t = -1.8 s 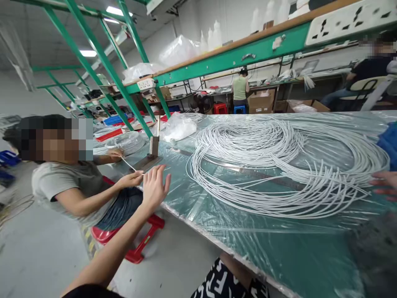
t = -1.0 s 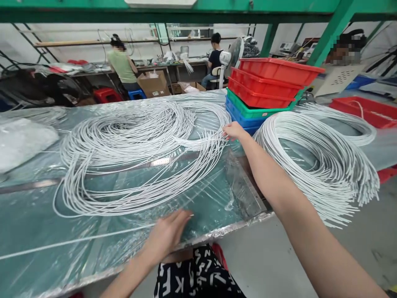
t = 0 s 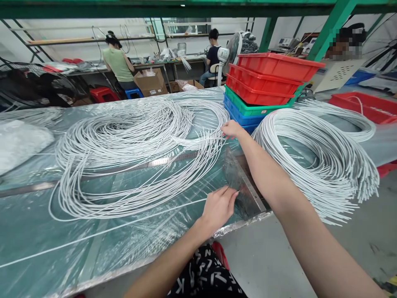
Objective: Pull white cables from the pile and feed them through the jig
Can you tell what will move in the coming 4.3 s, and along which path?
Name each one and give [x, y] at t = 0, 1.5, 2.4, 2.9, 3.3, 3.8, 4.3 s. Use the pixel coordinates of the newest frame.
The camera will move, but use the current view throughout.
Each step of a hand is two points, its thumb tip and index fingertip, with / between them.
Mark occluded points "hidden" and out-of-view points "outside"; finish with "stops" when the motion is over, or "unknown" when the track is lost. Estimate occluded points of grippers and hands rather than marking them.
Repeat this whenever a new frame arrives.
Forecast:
single white cable: [78, 241] [69, 243] [67, 244] [65, 245] [65, 246] [76, 244] [73, 250]
left hand: [236, 193]/[236, 196] [234, 193]/[236, 197] [234, 193]/[235, 198] [234, 193]/[236, 198] [234, 193]/[236, 198] [235, 193]/[236, 199] [204, 159]/[208, 153]
right hand: [220, 131]/[221, 132] [218, 133]/[219, 134] [218, 135]/[218, 136] [215, 136]/[217, 138] [217, 136]/[217, 137] [215, 138]/[216, 138] [204, 142]/[210, 146]

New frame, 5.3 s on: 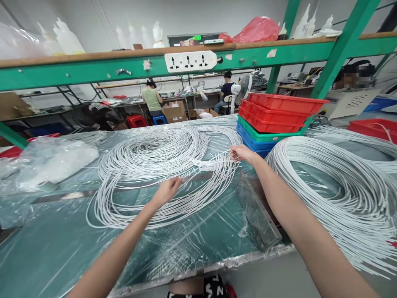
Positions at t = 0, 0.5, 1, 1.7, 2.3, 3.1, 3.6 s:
single white cable: [140, 207] [61, 149] [102, 226] [117, 214] hidden hidden hidden
left hand: [183, 179]/[182, 187] [53, 147]/[53, 151] [101, 225]/[106, 224] [178, 197]/[180, 191] [215, 196]/[214, 183] unknown
right hand: [227, 147]/[232, 153] [237, 144]/[239, 149] [232, 159]/[237, 164] [234, 152]/[235, 150] [234, 153]/[233, 152] [233, 155]/[232, 156] [214, 156]/[221, 169]

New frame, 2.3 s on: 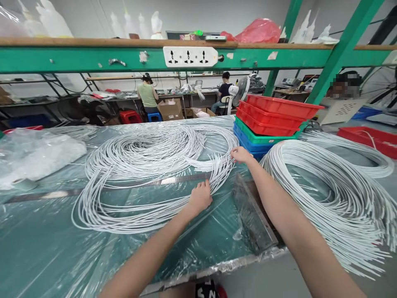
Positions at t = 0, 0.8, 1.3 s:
right hand: [230, 155]/[229, 154] [230, 156]/[228, 157] [211, 157]/[217, 171]

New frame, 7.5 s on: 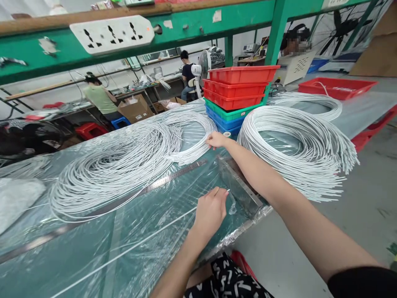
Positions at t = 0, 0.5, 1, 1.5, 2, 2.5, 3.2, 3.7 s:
single white cable: [112, 261] [140, 254] [122, 260] [141, 244] [141, 247] [136, 249] [117, 263] [92, 280]
left hand: [227, 194]/[227, 199] [238, 196]/[238, 203] [233, 191]/[233, 198] [232, 190]/[233, 197] [233, 191]/[232, 198] stops

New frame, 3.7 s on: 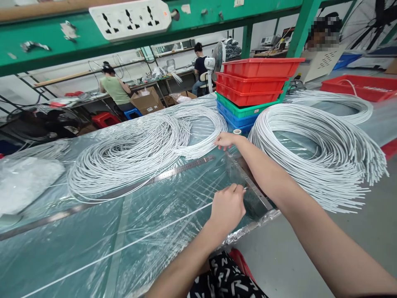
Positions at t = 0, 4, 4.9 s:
single white cable: [99, 260] [129, 217] [125, 215]
right hand: [214, 146]/[216, 147] [222, 130]/[223, 127] [219, 129]/[221, 127]

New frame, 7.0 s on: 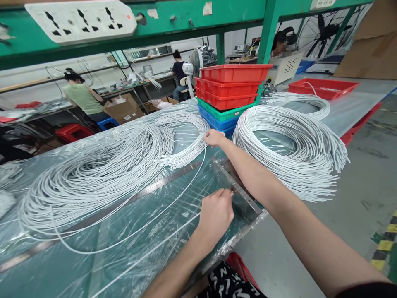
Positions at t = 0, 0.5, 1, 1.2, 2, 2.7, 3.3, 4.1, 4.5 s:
single white cable: [99, 251] [99, 250] [99, 251] [99, 252] [99, 251] [100, 254] [117, 256] [126, 244] [111, 252]
single white cable: [131, 267] [130, 267] [129, 269] [129, 269] [123, 270] [99, 280] outside outside outside
left hand: [228, 194]/[229, 204] [228, 194]/[230, 204] [229, 194]/[230, 203] [229, 194]/[230, 203] [229, 195]/[231, 204] [190, 156]/[188, 147] [205, 167]/[199, 158] outside/[21, 297] unknown
right hand: [204, 139]/[205, 140] [204, 141]/[205, 140] [204, 142]/[205, 142] [204, 142]/[205, 144] [203, 145]/[204, 146] [189, 151]/[190, 156] [196, 170]/[199, 169] [211, 131]/[213, 129] [216, 127]/[215, 125]

